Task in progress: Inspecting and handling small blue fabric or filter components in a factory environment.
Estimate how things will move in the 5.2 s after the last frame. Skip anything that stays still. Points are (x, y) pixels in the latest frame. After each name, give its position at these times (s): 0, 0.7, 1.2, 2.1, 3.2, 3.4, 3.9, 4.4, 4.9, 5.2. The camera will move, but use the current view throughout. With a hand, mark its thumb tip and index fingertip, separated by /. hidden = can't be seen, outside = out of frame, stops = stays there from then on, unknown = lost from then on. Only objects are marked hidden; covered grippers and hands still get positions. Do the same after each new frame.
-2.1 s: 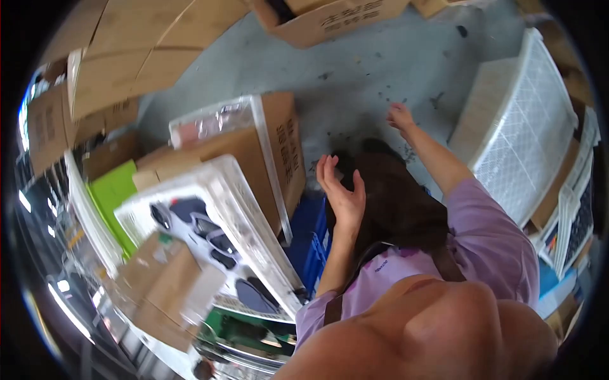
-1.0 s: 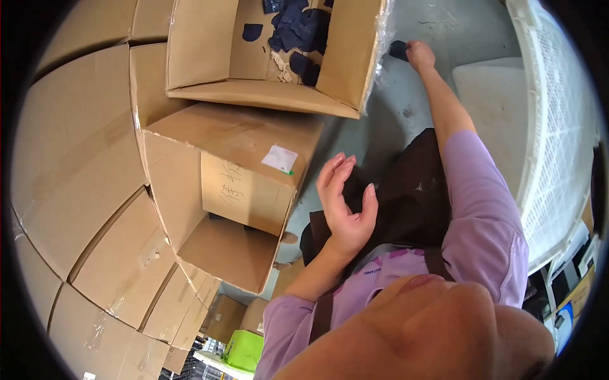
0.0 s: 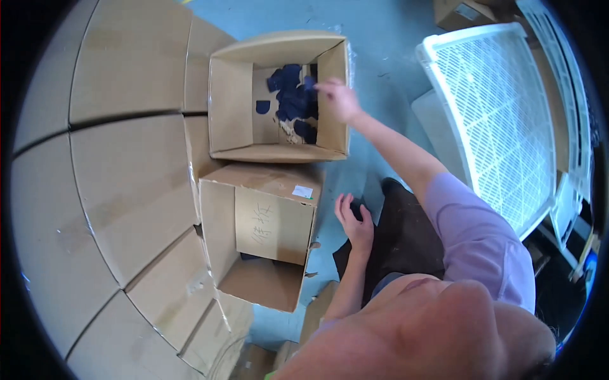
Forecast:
left hand: (361, 208)/(350, 195) (405, 236)/(426, 206) (473, 291)/(500, 287) (506, 325)/(512, 328) (487, 346)/(491, 347) (485, 343)/(491, 344) (492, 341)/(501, 337) (516, 317)/(522, 318) unknown
right hand: (329, 95)/(317, 88) (464, 192)/(465, 183) (409, 322)/(410, 316) (445, 359)/(446, 356) (429, 376)/(424, 377) (428, 375)/(420, 378) (437, 371)/(433, 374) (438, 376)/(433, 379) outside/(455, 379) outside

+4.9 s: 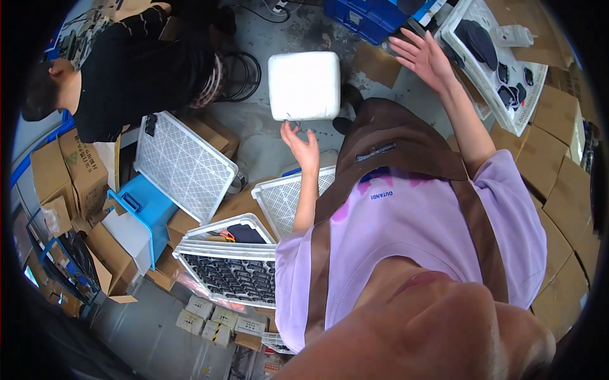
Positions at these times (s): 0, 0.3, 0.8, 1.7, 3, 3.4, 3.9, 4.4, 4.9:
small navy mesh fabric piece: hidden hidden hidden hidden outside outside (376, 30) (373, 27) (369, 28)
right hand: (428, 35)/(404, 33) (440, 9)/(397, 6) (493, 11)/outside (506, 1)/outside (427, 68)/(424, 53) (413, 30)/(412, 22) outside (385, 6)/(389, 1) (388, 34)/(410, 25)

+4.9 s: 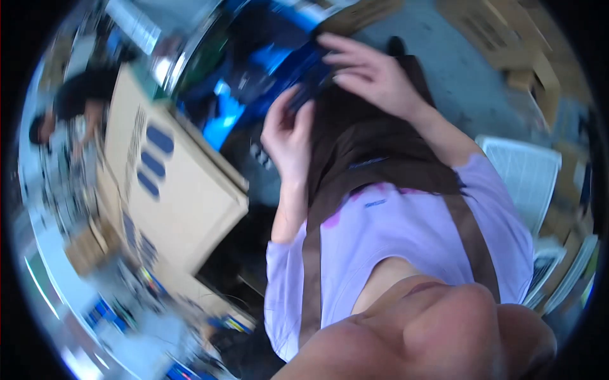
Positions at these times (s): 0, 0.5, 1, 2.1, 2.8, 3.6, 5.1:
small navy mesh fabric piece: (310, 85) (336, 79) (314, 84) hidden (466, 65) (449, 68) hidden
left hand: (310, 106)/(294, 89) (300, 123)/(227, 122) (305, 125)/(234, 109) (406, 47)/(395, 10) (399, 50)/(391, 22) (382, 56)/(375, 43) (351, 63)/(340, 44)
right hand: (344, 83)/(325, 45) (330, 109)/(322, 104) (344, 102)/(334, 91) unknown

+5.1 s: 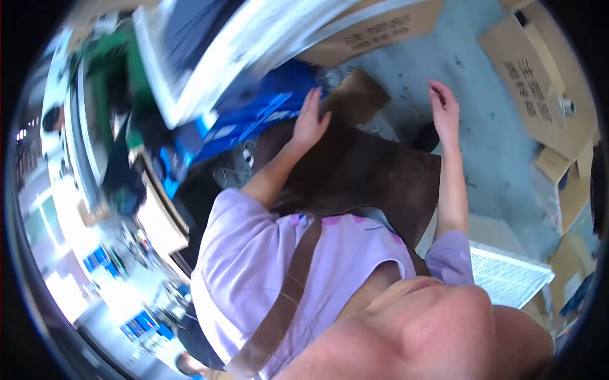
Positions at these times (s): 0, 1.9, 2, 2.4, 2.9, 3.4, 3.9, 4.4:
left hand: (327, 113)/(319, 88) (197, 175)/(225, 130) (195, 169)/(219, 130) (200, 159)/(224, 126) unknown

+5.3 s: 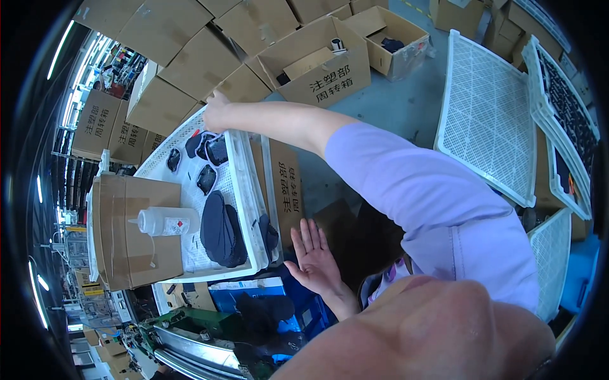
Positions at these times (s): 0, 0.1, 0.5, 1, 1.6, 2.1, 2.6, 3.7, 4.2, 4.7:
right hand: (207, 128)/(216, 120) (208, 129)/(217, 120) (211, 139)/(222, 129) (212, 136)/(222, 124) (218, 129)/(221, 126) (220, 134)/(219, 129) (225, 133)/(230, 133) (215, 117)/(221, 111) (234, 151)/(224, 178) (323, 303)/(286, 286)

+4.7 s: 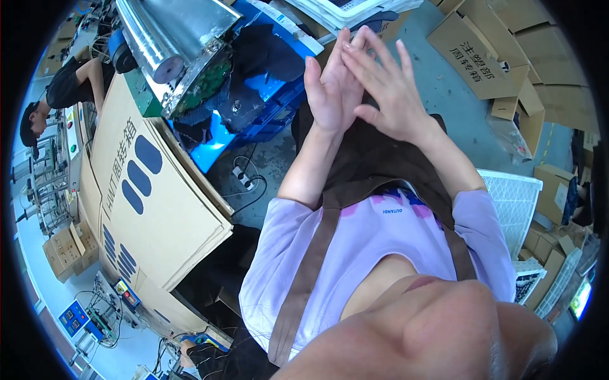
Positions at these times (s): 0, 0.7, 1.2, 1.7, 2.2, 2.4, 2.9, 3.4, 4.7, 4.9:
larger navy fabric piece: (379, 20) (379, 20) (379, 20) (379, 20) (379, 20) (379, 20) (379, 20) (365, 24) (370, 47) (377, 54)
right hand: (349, 103)/(346, 54) (346, 99)/(347, 46) (351, 109)/(354, 50) (341, 136)/(323, 68) (341, 141)/(326, 77) (346, 119)/(343, 65) (364, 87)/(352, 72) (387, 18)/(384, 14) (406, 48)/(401, 37) (414, 51)/(408, 45)

